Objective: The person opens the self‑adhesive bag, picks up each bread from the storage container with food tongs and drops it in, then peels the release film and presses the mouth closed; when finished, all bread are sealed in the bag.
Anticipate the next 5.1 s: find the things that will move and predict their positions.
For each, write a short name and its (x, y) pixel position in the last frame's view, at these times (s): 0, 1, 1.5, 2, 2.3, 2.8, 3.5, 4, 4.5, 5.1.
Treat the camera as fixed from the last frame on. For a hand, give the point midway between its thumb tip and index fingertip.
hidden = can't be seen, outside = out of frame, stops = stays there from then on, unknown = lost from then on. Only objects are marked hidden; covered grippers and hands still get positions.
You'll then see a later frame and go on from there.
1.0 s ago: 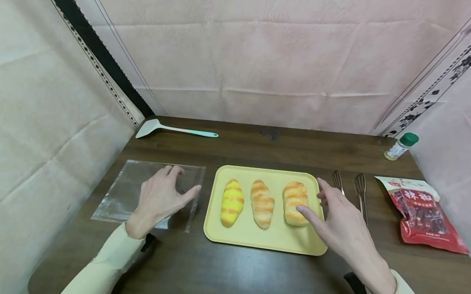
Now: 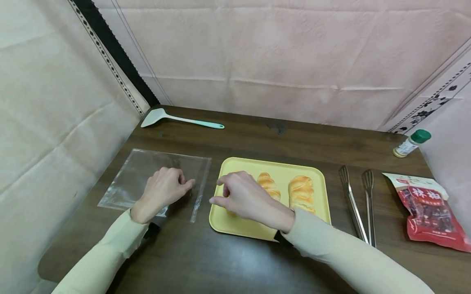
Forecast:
clear plastic bag: (155, 184) (157, 183) (157, 184) (157, 184) (157, 183) (160, 177) (158, 177) (159, 173) (162, 176) (163, 178)
left hand: (185, 186) (184, 192) (185, 193) (187, 188) (179, 185) (175, 185) (177, 182) (178, 184) (175, 180) (173, 185)
right hand: (212, 196) (193, 202) (194, 202) (193, 202) (194, 203) (187, 206) (181, 203) (180, 200) (181, 198) (186, 198)

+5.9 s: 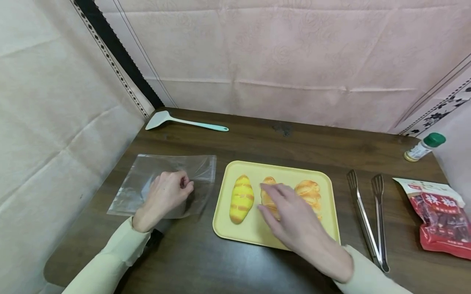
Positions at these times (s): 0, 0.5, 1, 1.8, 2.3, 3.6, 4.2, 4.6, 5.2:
clear plastic bag: (163, 185) (162, 184) (163, 184) (164, 185) (165, 184) (167, 183) (170, 183) (172, 180) (174, 179)
metal food tongs: (371, 216) (371, 216) (372, 216) (376, 216) (378, 216) (261, 229) (262, 224) (264, 223) (252, 209)
yellow striped bread: (241, 198) (241, 198) (241, 198) (241, 198) (241, 198) (241, 198) (242, 196) (242, 193) (222, 186)
right hand: (258, 198) (365, 205) (376, 213) (376, 221) (376, 221) (266, 238) (269, 243) (272, 245) (261, 228)

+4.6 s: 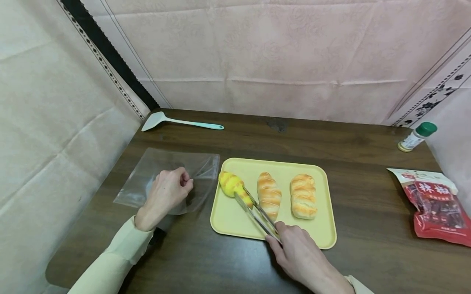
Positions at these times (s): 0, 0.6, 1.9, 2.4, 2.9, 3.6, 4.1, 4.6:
clear plastic bag: (169, 180) (170, 178) (168, 170) (170, 173) stops
metal food tongs: (260, 218) (247, 204) (201, 177) (193, 172) (193, 173) (211, 177) (240, 191) (275, 214)
yellow striped bread: (235, 188) (214, 181) (169, 158) (166, 158) (163, 160) stops
left hand: (186, 182) (186, 179) (193, 176) (195, 180) (190, 178) (187, 171) stops
right hand: (269, 239) (257, 222) (207, 186) (202, 181) (198, 181) (216, 190) (250, 209) (284, 239)

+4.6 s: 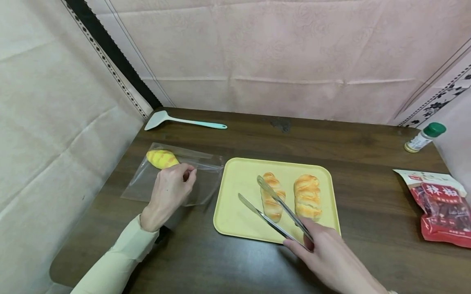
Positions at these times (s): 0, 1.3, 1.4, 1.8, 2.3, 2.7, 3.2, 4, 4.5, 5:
metal food tongs: (280, 216) (297, 244) (297, 242) (297, 239) (296, 237) (297, 236) (300, 233) (301, 225) (272, 215) (245, 197)
tapered golden croissant bread: (272, 197) (272, 197) (273, 194) (273, 194) (272, 194) (272, 196) (271, 195) (270, 189) (235, 184) (208, 176)
right hand: (288, 241) (302, 266) (302, 265) (304, 264) (302, 258) (306, 261) (313, 257) (315, 252) (290, 240) (259, 215)

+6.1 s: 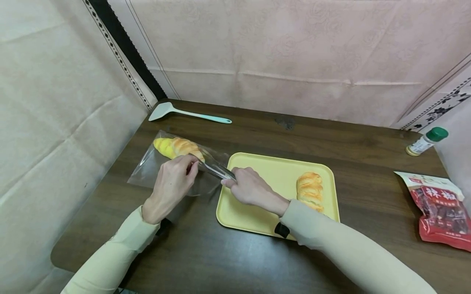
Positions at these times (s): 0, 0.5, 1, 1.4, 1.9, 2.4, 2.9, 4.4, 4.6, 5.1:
metal food tongs: (218, 170) (219, 169) (225, 175) (235, 181) (260, 193) (294, 213) (321, 230) (333, 241) (336, 238) (329, 238)
right hand: (227, 184) (227, 181) (232, 187) (243, 193) (271, 211) (305, 237) (330, 250) (344, 259) (345, 256) (340, 250)

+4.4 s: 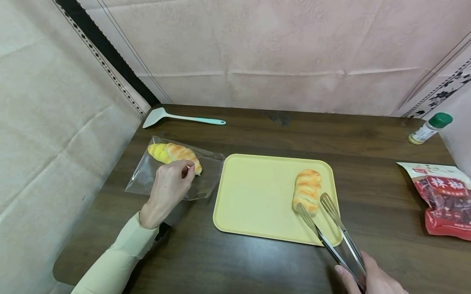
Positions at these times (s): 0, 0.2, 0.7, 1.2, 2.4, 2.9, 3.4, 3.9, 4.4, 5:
metal food tongs: (336, 241) (338, 237) (331, 238) (331, 231) (314, 212) (274, 198) (247, 184) (252, 172) (243, 174) (233, 170)
rectangular golden bread: (307, 192) (309, 189) (309, 188) (308, 185) (282, 172) (232, 174) (206, 176) (211, 169) (202, 175) (198, 175)
right hand: (347, 259) (348, 257) (343, 250) (341, 255) (327, 237) (294, 215) (266, 197) (273, 180) (260, 180) (250, 176)

